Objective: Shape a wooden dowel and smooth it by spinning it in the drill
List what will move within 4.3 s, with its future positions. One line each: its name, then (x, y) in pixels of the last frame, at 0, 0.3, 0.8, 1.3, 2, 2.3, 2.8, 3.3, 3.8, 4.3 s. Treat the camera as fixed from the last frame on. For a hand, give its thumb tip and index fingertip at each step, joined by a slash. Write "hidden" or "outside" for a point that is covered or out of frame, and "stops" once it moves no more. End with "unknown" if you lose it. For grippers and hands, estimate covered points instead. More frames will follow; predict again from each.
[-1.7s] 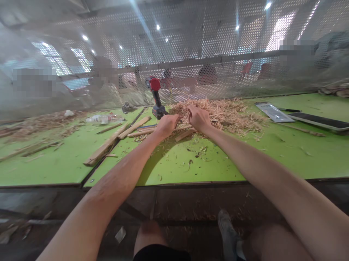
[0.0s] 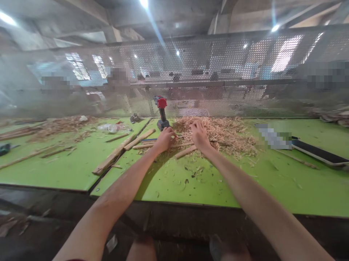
light wooden dowel blank: (185, 152) (185, 152) (190, 148) (187, 138) (183, 135) (182, 132) (177, 134) (177, 135) (173, 134) (174, 134)
thin wooden stick: (195, 122) (203, 117) (215, 120) (221, 125) (206, 127) (202, 121) (216, 123) (208, 128) (203, 129) (203, 129)
left hand: (176, 137)/(177, 139) (178, 138)/(180, 139) (191, 151)/(193, 147) (184, 140)/(185, 137) (181, 136)/(184, 132) (182, 134)/(181, 133) (179, 135)/(175, 138) (178, 136)/(175, 140) (169, 134)/(168, 135) (171, 130)/(168, 133)
right hand: (195, 131)/(184, 126) (201, 117)/(198, 112) (214, 121)/(213, 117) (224, 117)/(223, 113) (209, 127)/(209, 124) (212, 126)/(212, 123) (213, 121)/(219, 125) (207, 121)/(214, 125) (208, 122)/(213, 124) (205, 122)/(210, 124)

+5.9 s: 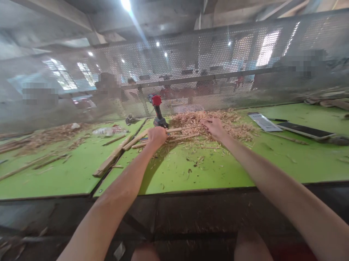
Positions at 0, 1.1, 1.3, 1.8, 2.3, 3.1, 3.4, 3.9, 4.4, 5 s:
light wooden dowel blank: (170, 130) (171, 116) (171, 103) (153, 121) (150, 120) (152, 122) (154, 122) (157, 123) (160, 125) (155, 124)
thin wooden stick: (195, 126) (195, 124) (196, 120) (180, 138) (192, 136) hidden hidden hidden (188, 130) (211, 102)
left hand: (167, 130)/(164, 133) (161, 121)/(169, 111) (170, 127)/(173, 116) (156, 108)/(156, 123) (153, 111)/(155, 123) (155, 113)/(157, 123) (157, 113)/(159, 123) (157, 113)/(162, 123) (160, 115)/(162, 122) (158, 114)/(160, 124)
right hand: (198, 120)/(202, 126) (198, 126)/(201, 131) (195, 126)/(198, 130) (183, 141)/(184, 144) (197, 138)/(200, 137) (183, 136)/(182, 136) (182, 139)/(186, 134) (188, 126)/(190, 128) (187, 131)/(186, 133) (212, 107)/(211, 108)

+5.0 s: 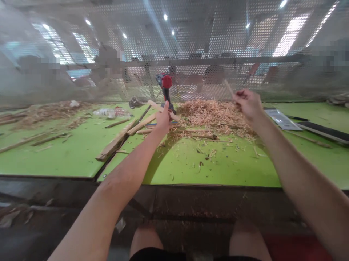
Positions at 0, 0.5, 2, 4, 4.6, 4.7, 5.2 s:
light wooden dowel blank: (164, 110) (167, 112) (180, 116) (180, 114) (175, 113) stops
thin wooden stick: (231, 91) (238, 127) (208, 129) (257, 144) stops
left hand: (168, 100)/(168, 111) (172, 102)/(172, 113) (182, 105)/(182, 114) (186, 105)/(182, 114) (180, 102)/(178, 111) (180, 102)/(178, 111) (183, 105)/(181, 113)
right hand: (232, 96)/(229, 98) (239, 124)/(240, 128) (194, 126)/(195, 130) unknown

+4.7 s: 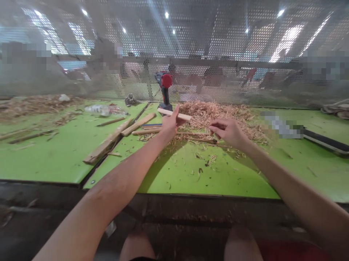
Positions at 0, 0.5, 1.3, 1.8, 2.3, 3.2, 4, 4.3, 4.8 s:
light wooden dowel blank: (174, 115) (176, 115) (182, 114) (182, 116) (184, 118) (177, 111) (241, 61) (271, 54) (307, 78)
thin wooden stick: (204, 125) (203, 126) (207, 127) (207, 131) (208, 132) (207, 124) (235, 106) (243, 111) (255, 110)
left hand: (180, 103)/(177, 112) (184, 106)/(180, 115) (191, 107)/(189, 115) (200, 109)/(197, 122) (203, 118)/(195, 132) (195, 109)/(189, 123) (190, 118)/(184, 126) stops
right hand: (208, 128)/(208, 132) (206, 129)/(206, 134) (204, 128)/(202, 134) (203, 131)/(202, 139) (206, 133)/(207, 143) (211, 127)/(210, 132) (229, 117)/(222, 119) (231, 117)/(225, 124) (233, 114)/(228, 123)

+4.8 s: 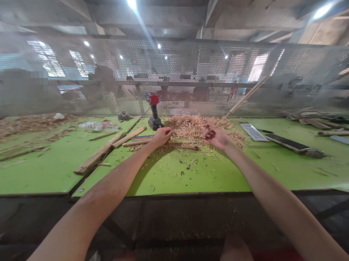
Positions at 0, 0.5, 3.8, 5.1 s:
light wooden dowel blank: (249, 95) (197, 97) (187, 110) (191, 116)
red and black cordless drill: (154, 111) (154, 111) (139, 104) (132, 128)
thin wooden stick: (222, 119) (208, 122) (206, 119) (211, 119)
left hand: (175, 130)/(170, 137) (175, 130)/(170, 137) (145, 99)/(138, 100) (140, 131)/(144, 128)
right hand: (207, 123)/(205, 131) (202, 128)/(207, 137) (205, 121)/(208, 118) (212, 115)/(216, 123)

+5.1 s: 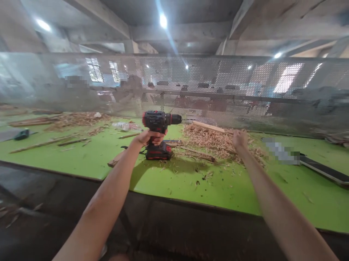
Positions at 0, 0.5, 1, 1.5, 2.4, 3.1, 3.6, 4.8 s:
right hand: (232, 128)/(236, 137) (234, 129)/(236, 137) (231, 128)/(232, 128) (230, 128)/(231, 132) (230, 128)/(231, 132) (232, 132)/(232, 138) (237, 131)/(238, 136) (234, 127)/(238, 125)

